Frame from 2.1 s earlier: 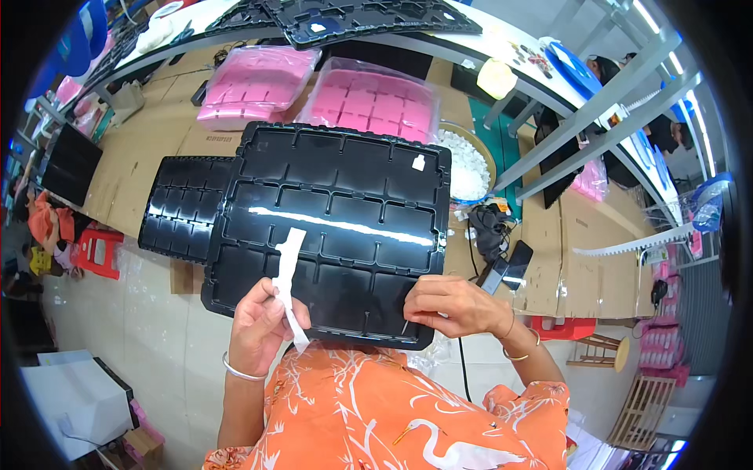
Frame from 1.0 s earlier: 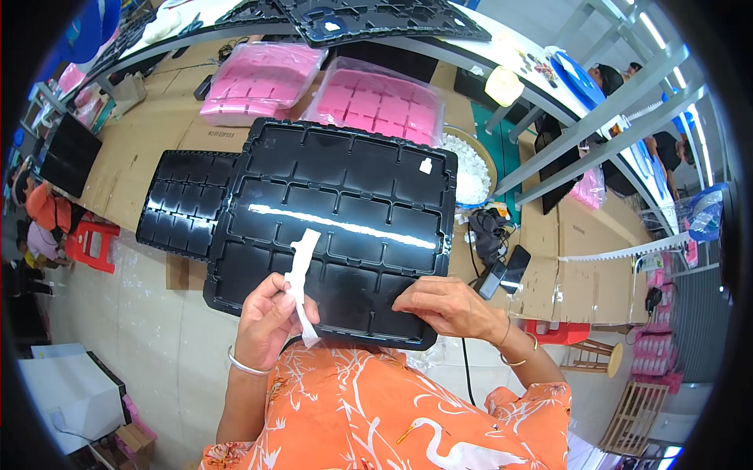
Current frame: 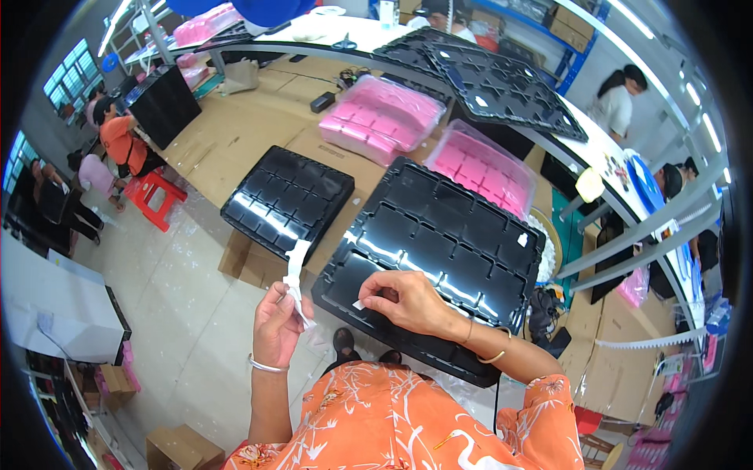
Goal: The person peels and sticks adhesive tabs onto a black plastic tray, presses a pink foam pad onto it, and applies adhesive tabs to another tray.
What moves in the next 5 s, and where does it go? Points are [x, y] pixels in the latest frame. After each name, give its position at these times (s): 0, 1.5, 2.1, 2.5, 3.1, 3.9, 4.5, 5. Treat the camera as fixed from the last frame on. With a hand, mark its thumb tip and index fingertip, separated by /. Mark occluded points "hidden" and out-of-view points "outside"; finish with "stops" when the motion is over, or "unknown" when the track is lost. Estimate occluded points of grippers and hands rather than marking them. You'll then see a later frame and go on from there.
white adhesive tab strip: [294, 282] [305, 265] [282, 269] [291, 319] [307, 285] [317, 287] [326, 274] [295, 295]
small white tab backing paper: [359, 304] hidden [348, 313] [333, 338] [332, 348] [350, 347] [345, 336] [419, 342]
left hand: [288, 296]/[291, 290] [309, 276]/[316, 276] [267, 261]/[280, 261] [262, 276]/[265, 282] [264, 291]/[266, 257] [274, 292]/[272, 250] [275, 280]/[277, 239] [269, 294]/[288, 278]
right hand: [367, 303]/[366, 294] [352, 295]/[356, 290] [351, 308]/[343, 313] [332, 320]/[310, 318] [340, 335]/[318, 342] [348, 337]/[331, 332] [349, 326]/[337, 321] [432, 341]/[433, 337]

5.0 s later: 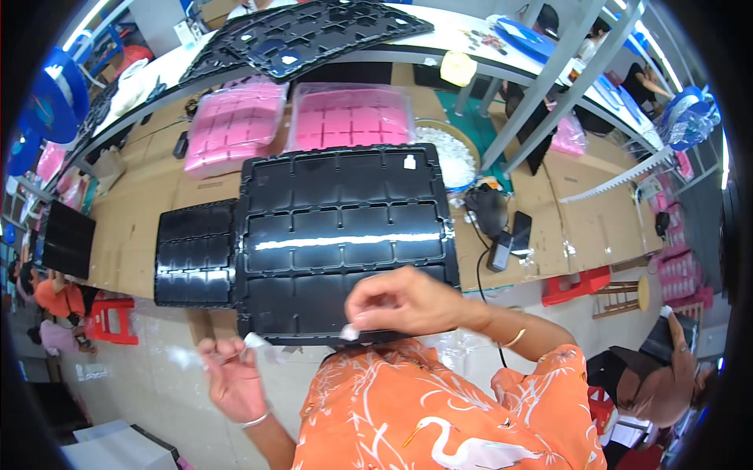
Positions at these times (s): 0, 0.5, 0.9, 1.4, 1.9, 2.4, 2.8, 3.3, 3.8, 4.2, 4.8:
white adhesive tab strip: [224, 352] [242, 348] [354, 331] [351, 332] [341, 327] [344, 309] [343, 309] [229, 317] [196, 307] [288, 329] [320, 375]
small white tab backing paper: [349, 333] [433, 309] [430, 309] [429, 309] [430, 287] [429, 172] [410, 166] hidden hidden hidden hidden
left hand: [204, 364]/[207, 342] [259, 345]/[258, 338] [356, 340]/[346, 331] [358, 340]/[347, 331] [357, 340]/[345, 330] [330, 317]/[334, 313] [332, 319]/[336, 314] [224, 326]/[230, 325] [186, 320]/[193, 321] [273, 328]/[267, 323] [269, 330]/[277, 319]
right hand: [360, 326]/[362, 320] [436, 303]/[439, 299] [435, 305]/[436, 299] [436, 309]/[436, 301] [442, 285]/[445, 282] [427, 167]/[425, 173] [415, 156]/[416, 155] [418, 159]/[420, 156] [451, 146]/[450, 146] [457, 159]/[449, 157] [431, 149]/[428, 147]

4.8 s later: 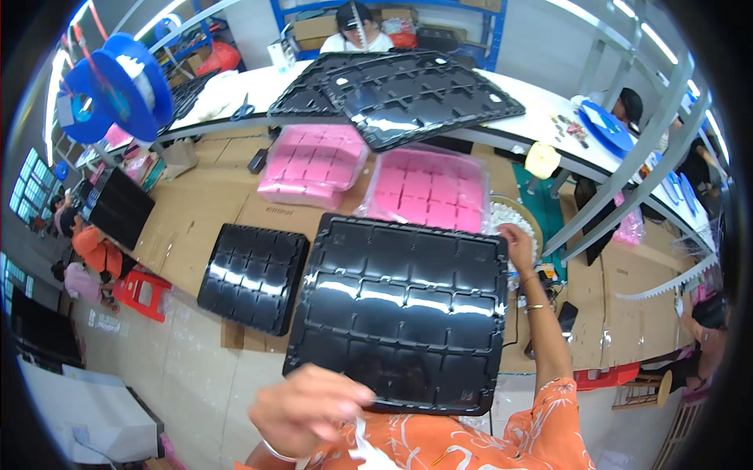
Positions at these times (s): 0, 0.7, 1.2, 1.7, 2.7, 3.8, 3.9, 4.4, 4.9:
white adhesive tab strip: [367, 450] hidden hidden hidden hidden hidden hidden hidden [345, 459]
pink foam pad: [428, 193] [417, 194] [431, 195] [433, 186] [415, 283] [409, 321] [407, 318] [403, 311] [404, 308]
left hand: [334, 408]/[342, 399] [375, 217]/[371, 214] [364, 215]/[365, 214] [374, 182]/[375, 179] [321, 331]/[317, 324] [329, 343]/[334, 328] [342, 318]/[350, 293] [349, 257]/[347, 232] [342, 224]/[335, 208]
right hand: [503, 233]/[501, 230] [453, 243]/[456, 233] [456, 232]/[459, 229] [473, 198]/[474, 199] [459, 347]/[466, 341] [458, 364]/[463, 349] [456, 343]/[464, 319] [474, 263]/[486, 248] [491, 254]/[514, 230]

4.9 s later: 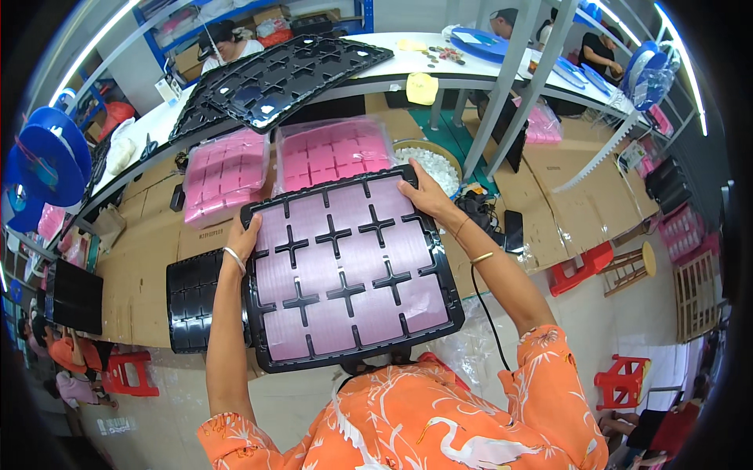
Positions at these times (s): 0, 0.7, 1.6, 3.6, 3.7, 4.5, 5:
white adhesive tab strip: [351, 432] [351, 432] [351, 432] [318, 303] [318, 303] [317, 309] [356, 317]
black plastic tray: [346, 268] [343, 271] [161, 305] [209, 303] stops
left hand: [260, 217]/[251, 207] [281, 356]/[246, 314] [197, 367]/[196, 368] [323, 337]/[327, 332] [322, 336]/[324, 329] [286, 326]/[307, 328] [308, 333]/[314, 336]
right hand: [399, 186]/[414, 159] [439, 321]/[449, 254] [375, 309]/[347, 287] [314, 321]/[310, 314] [314, 320]/[311, 315] [317, 316]/[318, 312] [318, 318]/[307, 315]

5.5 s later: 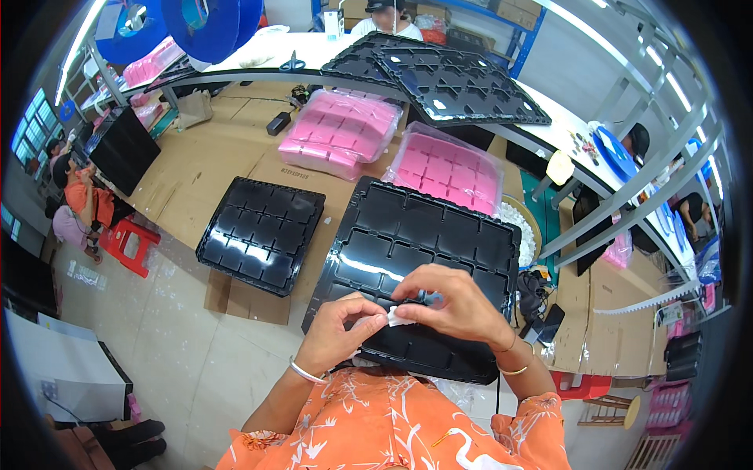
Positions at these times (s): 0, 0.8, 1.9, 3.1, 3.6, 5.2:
white adhesive tab strip: [395, 316] [383, 314] [388, 308] [372, 304] [374, 301] [341, 341]
left hand: [382, 319]/[383, 318] [367, 318]/[368, 321] [371, 311]/[372, 314] [359, 306]/[361, 309] [362, 303]/[364, 307] [333, 351]/[335, 353]
right hand: [403, 310]/[404, 295] [382, 202]/[386, 201] [392, 203]/[399, 199] [501, 239]/[504, 239] [501, 233]/[504, 225] [478, 364]/[483, 363]

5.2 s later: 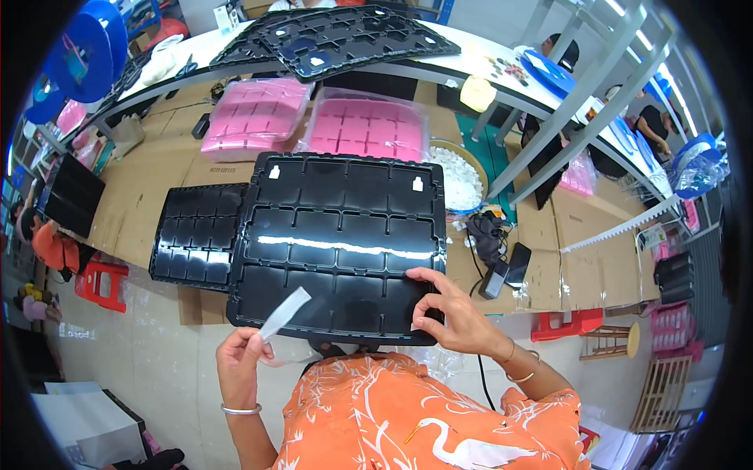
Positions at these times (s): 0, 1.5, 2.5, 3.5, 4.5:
white adhesive tab strip: [273, 324] [228, 319] [218, 329] [185, 333] [196, 262]
left hand: [258, 336]/[264, 338] [211, 332]/[235, 331] [220, 327]/[201, 308] [174, 329]/[183, 324] [181, 248]/[191, 247]
right hand: [418, 324]/[423, 321] [273, 330]/[272, 324] [221, 305]/[221, 298] [269, 301]/[274, 296] [260, 300]/[259, 291]

